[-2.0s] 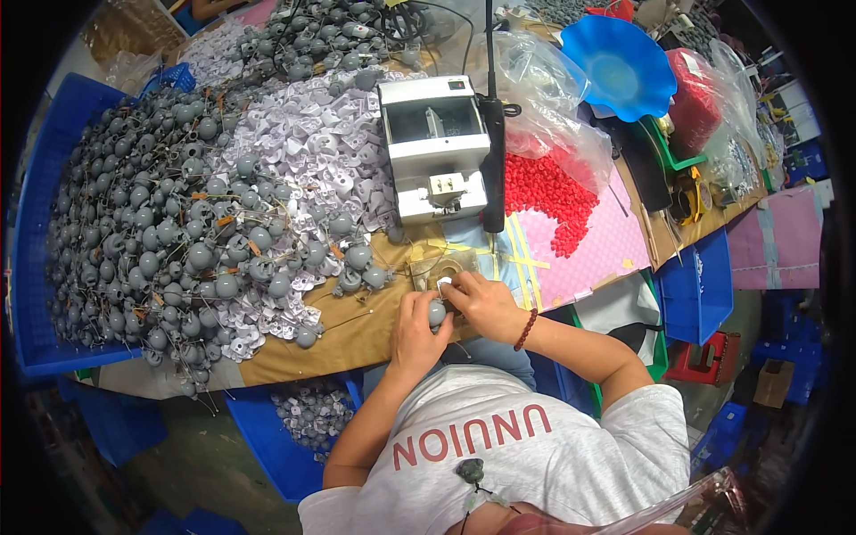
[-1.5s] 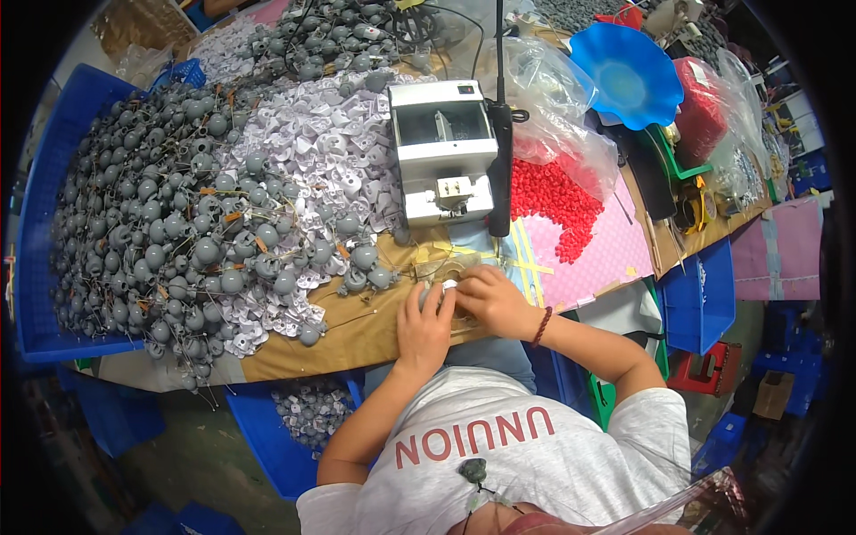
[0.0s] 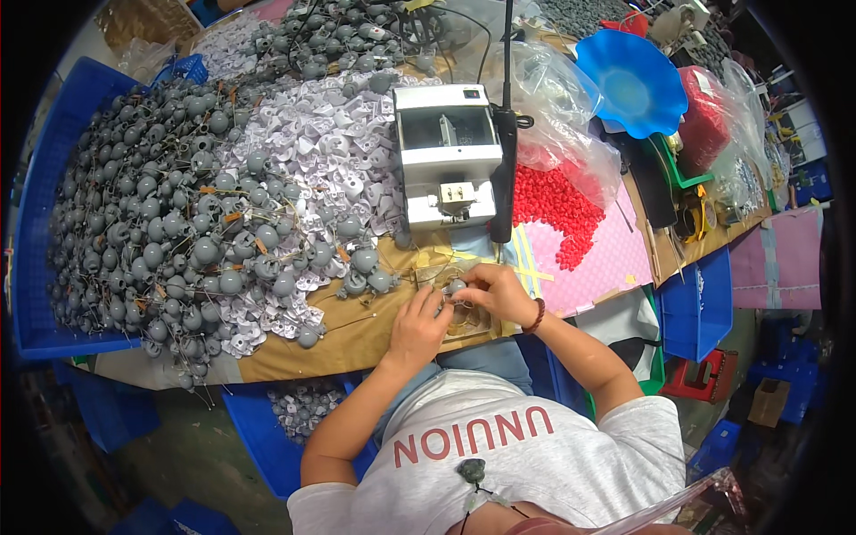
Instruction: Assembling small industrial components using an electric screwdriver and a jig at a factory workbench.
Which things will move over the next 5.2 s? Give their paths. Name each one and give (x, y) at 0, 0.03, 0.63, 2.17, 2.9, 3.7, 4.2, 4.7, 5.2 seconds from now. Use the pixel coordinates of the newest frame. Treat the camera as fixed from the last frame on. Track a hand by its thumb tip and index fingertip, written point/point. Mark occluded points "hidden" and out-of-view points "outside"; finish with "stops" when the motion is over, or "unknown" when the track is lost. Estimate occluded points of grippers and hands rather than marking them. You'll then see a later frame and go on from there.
black electric screwdriver: (504, 175) (504, 175) (504, 175) (515, 252) (527, 293) (506, 177) stops
gray ball part with wire: (455, 288) (454, 288) (455, 283) hidden (456, 282) (457, 289) (447, 293) (353, 378) hidden
small white plastic shell: (447, 300) (446, 300) (459, 297) (456, 294) (462, 299) (447, 303) (443, 306) (351, 386) hidden
left hand: (441, 319)/(449, 303) (441, 319)/(448, 304) (452, 304)/(451, 283) (454, 304)/(449, 285) (458, 307)/(453, 283) (453, 305)/(447, 286) (452, 305)/(447, 288) (353, 376)/(351, 363) (357, 196)/(354, 182)
right hand: (458, 297)/(464, 288) (456, 298)/(464, 287) (486, 228)/(497, 207) (462, 280)/(471, 252) (461, 298)/(467, 295) (517, 228)/(525, 207) (446, 258)/(448, 259) (474, 276)/(467, 276) (494, 299)/(490, 296)

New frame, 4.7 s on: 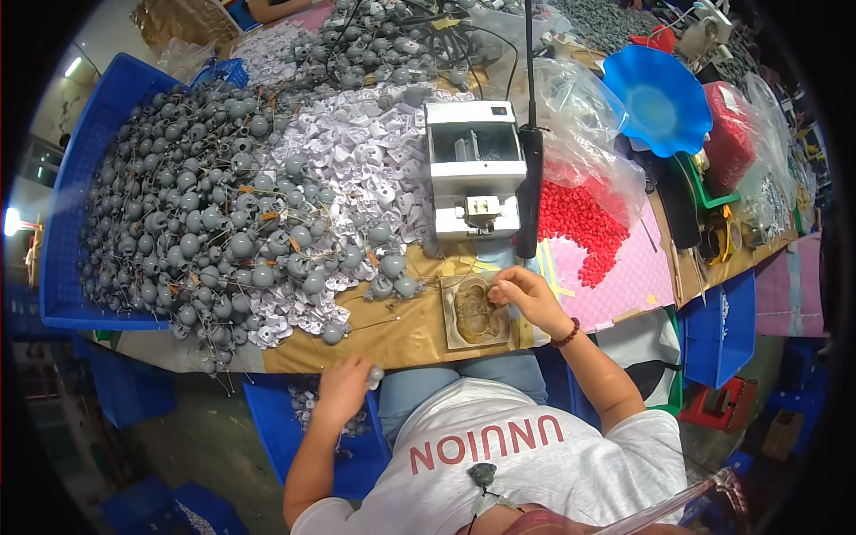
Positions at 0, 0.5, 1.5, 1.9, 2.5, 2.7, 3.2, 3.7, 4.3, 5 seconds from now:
gray ball part with wire: (381, 286) (381, 286) (381, 286) (381, 286) (382, 272) (443, 313) (461, 344) (452, 333) (437, 313) (476, 298)
left hand: (373, 375)/(372, 363) (389, 204)/(386, 190) (473, 317)/(476, 294) (437, 304)/(435, 288) (384, 274)/(385, 270) (438, 313)/(447, 313) (469, 351)/(471, 332) (458, 347)/(462, 330) (465, 332)/(474, 307) (462, 330)/(470, 311)
right hand: (496, 286)/(490, 286) (515, 311)/(512, 308) (550, 264)/(555, 256) (482, 320)/(479, 312) (492, 309)/(491, 287) (491, 314)/(488, 286) (489, 322)/(479, 309) (489, 330)/(476, 312) (524, 314)/(517, 299) (481, 311)/(475, 286)

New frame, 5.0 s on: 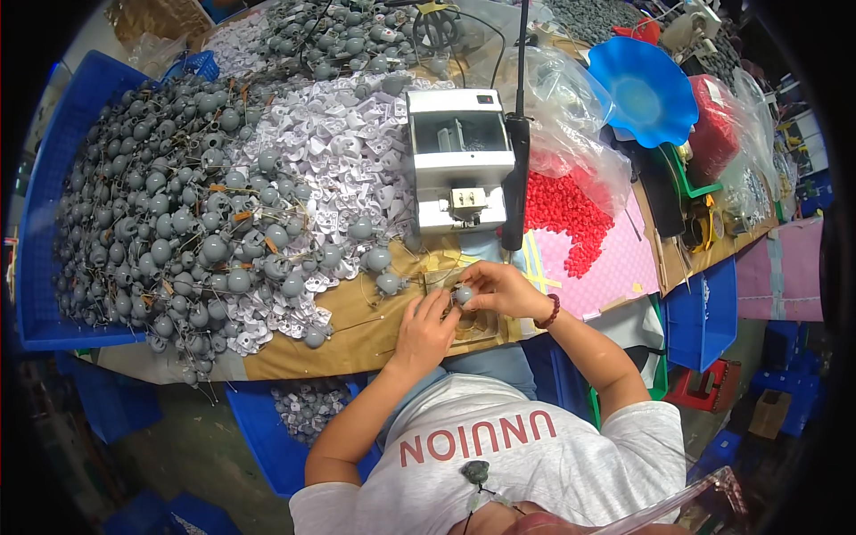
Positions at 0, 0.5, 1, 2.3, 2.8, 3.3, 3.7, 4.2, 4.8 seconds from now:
black electric screwdriver: (515, 182) (515, 182) (563, 184) (523, 266) (525, 304) (536, 244) (518, 185) stops
gray ball part with wire: (461, 293) (462, 288) (465, 287) hidden hidden (463, 289) (461, 288) (462, 292) (451, 312)
left hand: (448, 327)/(456, 307) (458, 309)/(459, 286) (459, 308)/(457, 286) (460, 308)/(459, 288) (459, 309)/(460, 290) (461, 308)/(457, 284) (459, 307)/(451, 284) (459, 311)/(456, 293) (443, 334)/(442, 313)
right hand: (467, 307)/(459, 281) (473, 286)/(475, 257) (526, 188)/(549, 163) (467, 294)/(475, 243) (466, 314)/(477, 290) (488, 262)/(497, 240) (514, 242)/(521, 222) (458, 268)/(459, 269) (454, 285)/(449, 283)

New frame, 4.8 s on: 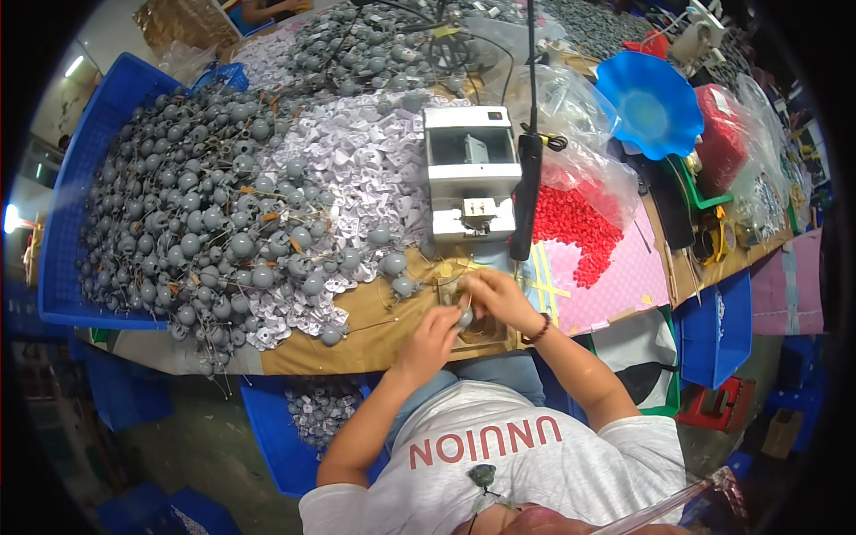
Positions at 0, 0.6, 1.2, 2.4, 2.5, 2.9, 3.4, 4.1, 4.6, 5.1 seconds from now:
gray ball part with wire: (393, 263) (393, 263) (393, 263) (393, 263) (393, 263) (393, 263) (394, 244) (450, 345) (453, 351) (445, 313)
small white plastic shell: hidden hidden (421, 255) (471, 308) stops
left hand: (453, 337)/(453, 317) (375, 222)/(377, 214) (417, 247)/(424, 237) (468, 319)/(471, 302) (468, 320)/(471, 303) (421, 294)/(423, 281) (412, 268)/(411, 264) (462, 350)/(457, 335) (463, 355)/(460, 342) (463, 334)/(469, 307)
right hand: (466, 291)/(462, 289) (488, 329)/(482, 318) (581, 273)/(580, 270) (482, 314)/(484, 308) (480, 315)/(484, 310) (480, 325)/(474, 313) (481, 315)/(479, 295) (489, 318)/(480, 309) (485, 327)/(474, 313) (513, 314)/(499, 293)

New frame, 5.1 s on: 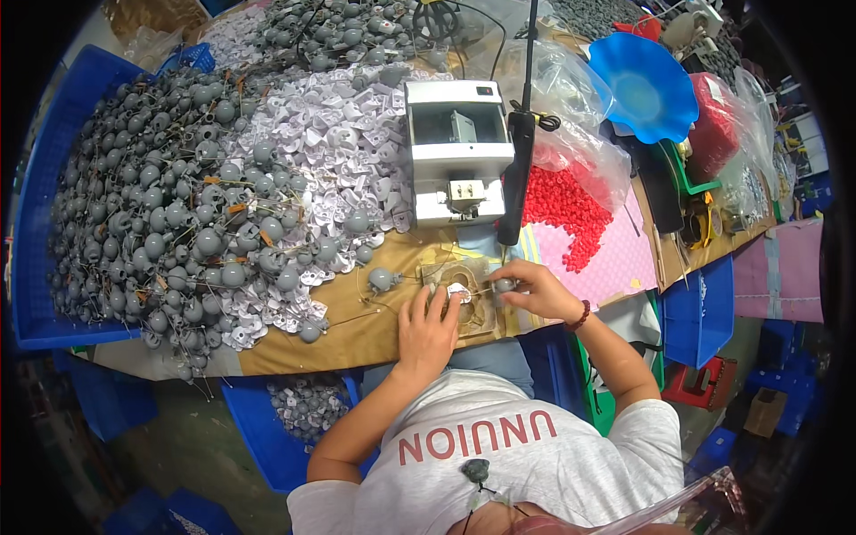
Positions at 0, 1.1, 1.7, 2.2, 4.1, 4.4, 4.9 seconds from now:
black electric screwdriver: (516, 178) (516, 178) (531, 178) (509, 127) (494, 137) (526, 242) (528, 262)
gray ball part with wire: (431, 304) (459, 282) (464, 282) (462, 283) (464, 282) (462, 279) hidden
left hand: (450, 324)/(456, 296) (450, 314)/(453, 292) (457, 302)/(457, 282) stops
right hand: (501, 301)/(487, 280) (463, 294)/(459, 268) (517, 175)/(531, 160) (460, 148)/(475, 109) (450, 160)/(463, 142) (473, 268)/(489, 217) (471, 285)/(487, 245)

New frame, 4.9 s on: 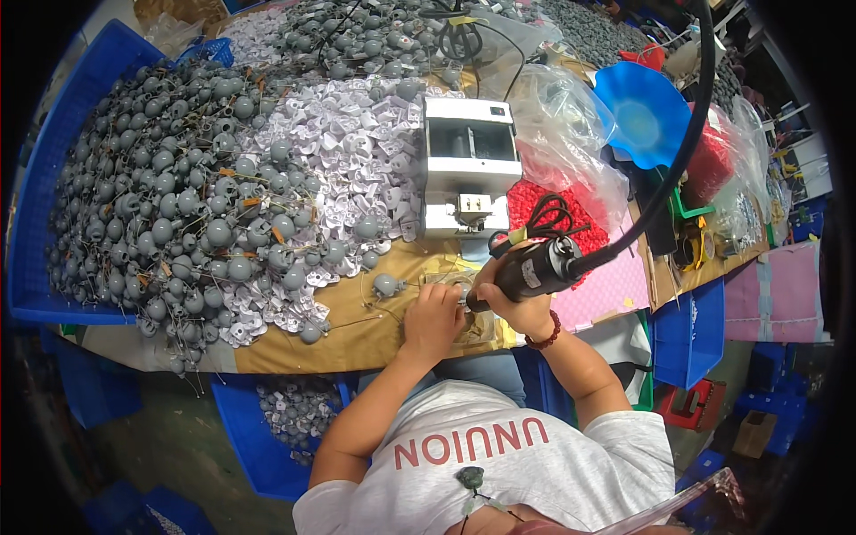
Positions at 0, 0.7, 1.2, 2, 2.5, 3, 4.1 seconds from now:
black electric screwdriver: (530, 273) (538, 298) (553, 286) (553, 179) (542, 212) (573, 127) (524, 256)
right hand: (473, 293)/(491, 255) (476, 311)/(477, 291) (493, 299)/(507, 253) (499, 183)/(517, 156) (486, 237)/(502, 196) (519, 122)/(543, 103) (473, 279)/(491, 241)

